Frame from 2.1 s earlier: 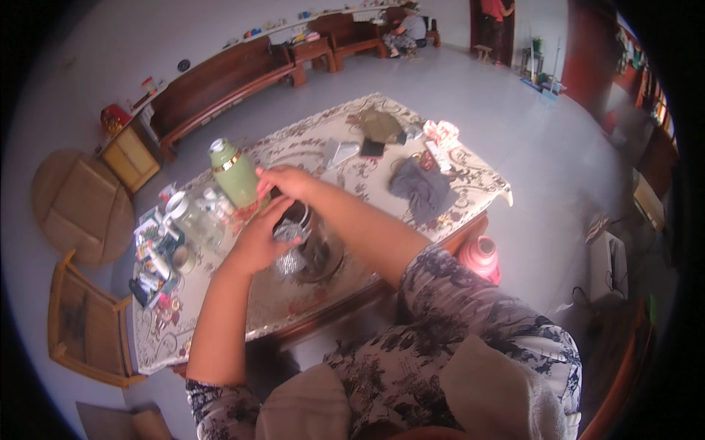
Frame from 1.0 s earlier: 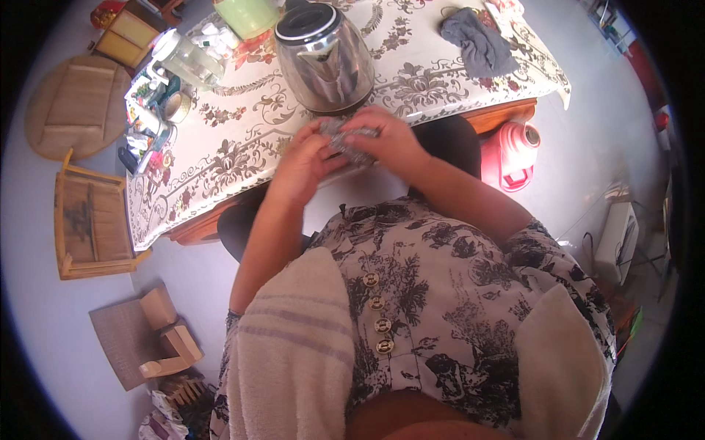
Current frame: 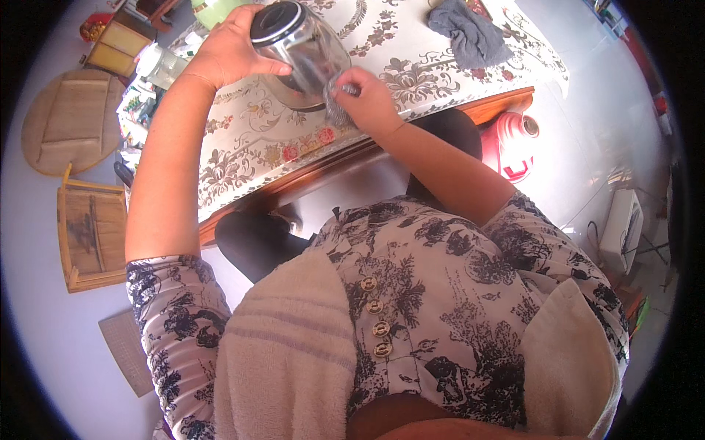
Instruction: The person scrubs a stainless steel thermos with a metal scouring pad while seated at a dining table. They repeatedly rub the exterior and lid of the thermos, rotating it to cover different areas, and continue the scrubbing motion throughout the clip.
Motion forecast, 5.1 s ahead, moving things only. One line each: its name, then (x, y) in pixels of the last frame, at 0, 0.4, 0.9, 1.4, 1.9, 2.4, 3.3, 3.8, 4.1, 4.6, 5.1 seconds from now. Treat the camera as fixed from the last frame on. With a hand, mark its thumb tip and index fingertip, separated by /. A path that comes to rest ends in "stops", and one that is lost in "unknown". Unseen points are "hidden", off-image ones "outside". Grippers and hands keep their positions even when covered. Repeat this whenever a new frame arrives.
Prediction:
stainless steel kettle with black lid and handle: (301, 55) (296, 62) (284, 69) (271, 67) (261, 71) (269, 63) stops
silver mesh scouring pad: (339, 99) (346, 56) (338, 73) (307, 59) (280, 75) (311, 61) (318, 59) (322, 59) (295, 61) (290, 81) (314, 96)
left hand: (286, 69)/(270, 10) (263, 37)/(244, 40) (239, 65)/(235, 56) (226, 68)/(233, 65) (229, 74)/(222, 70) (246, 73)/(231, 71) (253, 64)/(233, 66) (226, 63)/(227, 59) (224, 60)/(235, 51) (225, 55)/(237, 52) (219, 61)/(237, 58)
right hand: (334, 87)/(337, 78) (344, 48)/(346, 39) (338, 64)/(335, 52) (309, 67)/(311, 50) (281, 73)/(292, 48) (308, 53)/(310, 36) (283, 33)/(286, 14) (322, 46)/(328, 37) (289, 56)/(300, 47) (286, 79)/(300, 68) (306, 106)/(315, 94)

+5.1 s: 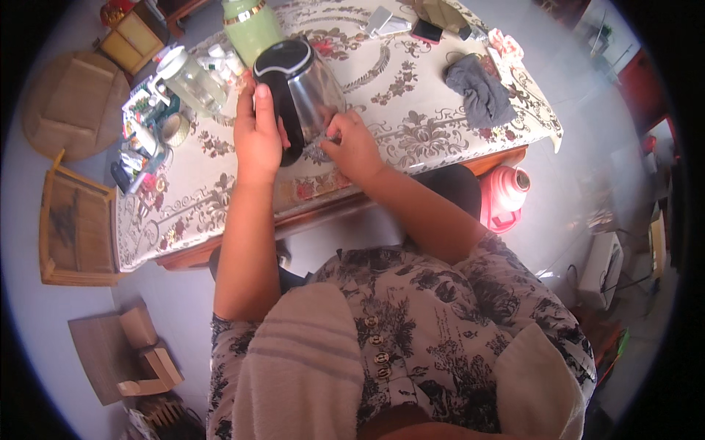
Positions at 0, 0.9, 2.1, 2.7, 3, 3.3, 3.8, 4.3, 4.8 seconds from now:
stainless steel kettle with black lid and handle: (298, 93) (303, 97) (291, 96) (290, 90) (287, 92) (287, 91) (286, 107) (285, 98) (286, 97)
silver mesh scouring pad: (333, 136) (324, 143) (312, 129) (286, 125) (306, 136) (303, 136) (284, 86) (327, 95) (336, 100)
left hand: (259, 84)/(269, 83) (255, 93)/(255, 84) (235, 78)/(254, 79) (238, 74)/(256, 80) (251, 73)/(251, 80) (252, 75)/(251, 80) (236, 82)/(252, 83) (237, 86)/(255, 88) (233, 81)/(252, 88)
right hand: (324, 145)/(335, 135) (321, 146)/(334, 129) (305, 129)/(329, 113) (285, 122)/(307, 112) (300, 131)/(322, 123) (294, 131)/(322, 125) (280, 92)/(309, 70) (319, 83)/(330, 69) (329, 84)/(344, 73)

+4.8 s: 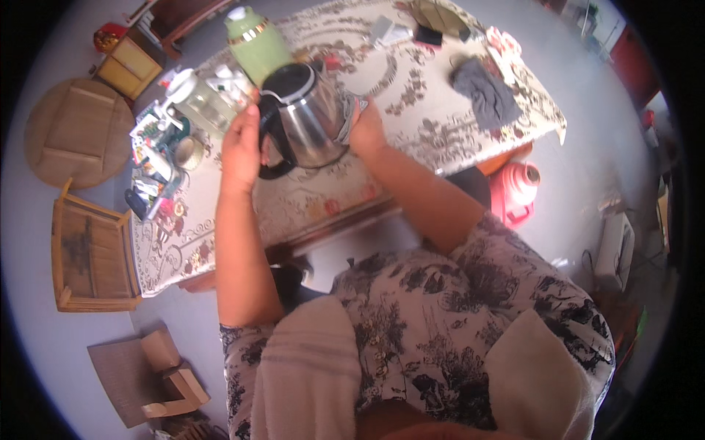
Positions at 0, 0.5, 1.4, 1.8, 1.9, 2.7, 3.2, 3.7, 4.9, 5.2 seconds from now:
silver mesh scouring pad: (349, 112) (367, 93) (282, 122) (329, 83) (320, 76) (346, 109) (343, 124) (310, 158) (327, 156) (348, 143)
left hand: (251, 102)/(268, 107) (246, 102)/(263, 108) (246, 104)/(264, 121) (250, 103)/(267, 107) (250, 103)/(266, 104) (247, 102)/(263, 114) (247, 103)/(266, 120) (244, 108)/(276, 111) (270, 104)/(283, 111) (259, 103)/(278, 104)
right hand: (342, 97)/(354, 85) (361, 85)/(374, 79) (294, 137)/(292, 124) (324, 79)/(326, 71) (322, 72)/(323, 62) (349, 105)/(335, 95) (342, 122)/(341, 107) (319, 160)/(315, 154) (332, 168)/(338, 151) (351, 146)/(353, 133)

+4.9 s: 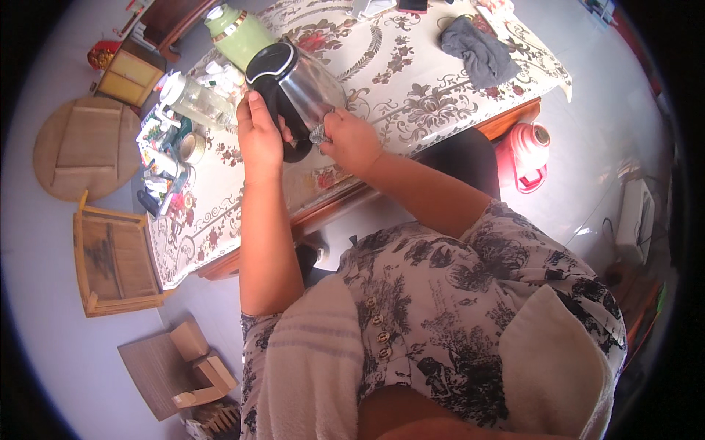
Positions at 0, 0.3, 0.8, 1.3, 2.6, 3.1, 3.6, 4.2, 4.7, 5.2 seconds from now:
stainless steel kettle with black lid and handle: (295, 95) (295, 93) (297, 98) (298, 99) (302, 98) (297, 100) (309, 98) (314, 97) (298, 100) (308, 94)
silver mesh scouring pad: (319, 133) (342, 117) (350, 90) (322, 80) (322, 92) (300, 102) (352, 116) (361, 92) (310, 61) (352, 100)
left hand: (251, 91)/(267, 96) (241, 92)/(263, 90) (231, 90)/(250, 102) (258, 34)/(258, 55) (266, 35)/(265, 56) (263, 48)/(261, 67) (274, 42)/(277, 60) (280, 37)/(284, 55) (273, 41)/(282, 55) (278, 36)/(283, 51)
right hand: (326, 144)/(330, 127) (345, 120)/(345, 108) (349, 89)/(342, 79) (329, 78)/(321, 65) (317, 100)/(333, 90) (289, 109)/(303, 93) (355, 128)/(355, 101) (362, 100)/(353, 80) (323, 100)/(306, 66) (356, 105)/(346, 85)

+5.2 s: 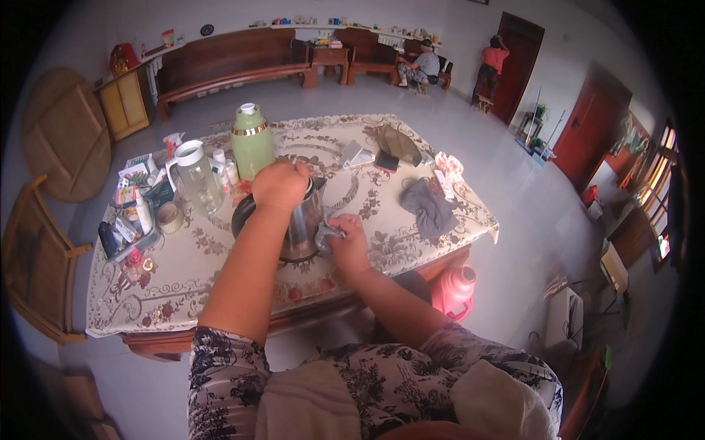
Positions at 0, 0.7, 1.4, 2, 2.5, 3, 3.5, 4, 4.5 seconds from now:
stainless steel kettle with black lid and handle: (298, 218) (294, 219) (295, 217) (280, 219) (291, 223) (270, 223) (281, 225) stops
silver mesh scouring pad: (327, 233) (311, 223) (325, 221) (294, 229) (304, 204) (296, 222) (290, 194) (297, 185) (296, 184)
left hand: (298, 161)/(290, 174) (294, 162)/(285, 175) (295, 167)/(287, 171) (278, 180)/(289, 180) (263, 172)/(261, 161) (233, 188)/(236, 189) (237, 189)/(243, 195) (246, 187)/(248, 193) (249, 187)/(250, 195)
right hand: (329, 238)/(327, 220) (289, 264)/(300, 228) (321, 243)/(321, 226) (305, 237)/(301, 225) (301, 190)/(297, 183) (295, 211)/(292, 201) (285, 212)/(271, 175) (293, 206)/(277, 174) (294, 206)/(282, 174)

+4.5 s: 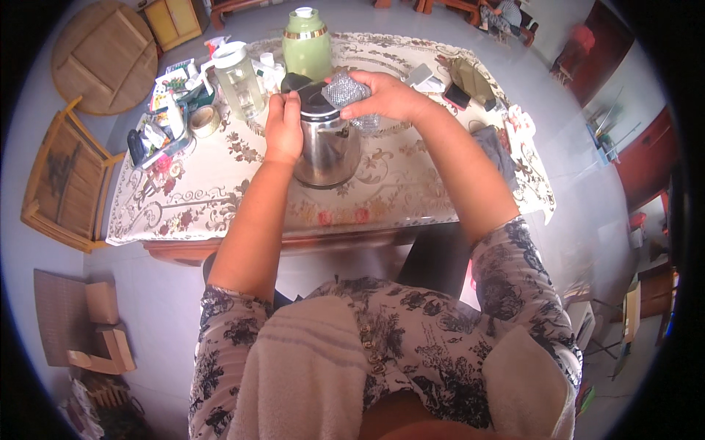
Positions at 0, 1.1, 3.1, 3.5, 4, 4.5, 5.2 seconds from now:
stainless steel kettle with black lid and handle: (324, 136) (323, 136) (345, 132) (338, 137) (336, 151) (329, 156) (340, 147)
silver mesh scouring pad: (348, 96) (344, 101) (354, 106) (346, 97) (357, 98) (347, 118) (346, 124)
left hand: (291, 92)/(293, 101) (286, 93)/(291, 98) (305, 89)/(324, 99) (295, 108)/(312, 115) (299, 140)/(314, 141) (291, 144)/(301, 139) (310, 133)/(315, 128)
right hand: (341, 119)/(334, 82) (344, 114)/(339, 103) (370, 117)/(362, 113) (359, 123)/(354, 114) (357, 129)/(358, 120) (342, 141)/(334, 77) (342, 139)/(322, 105)

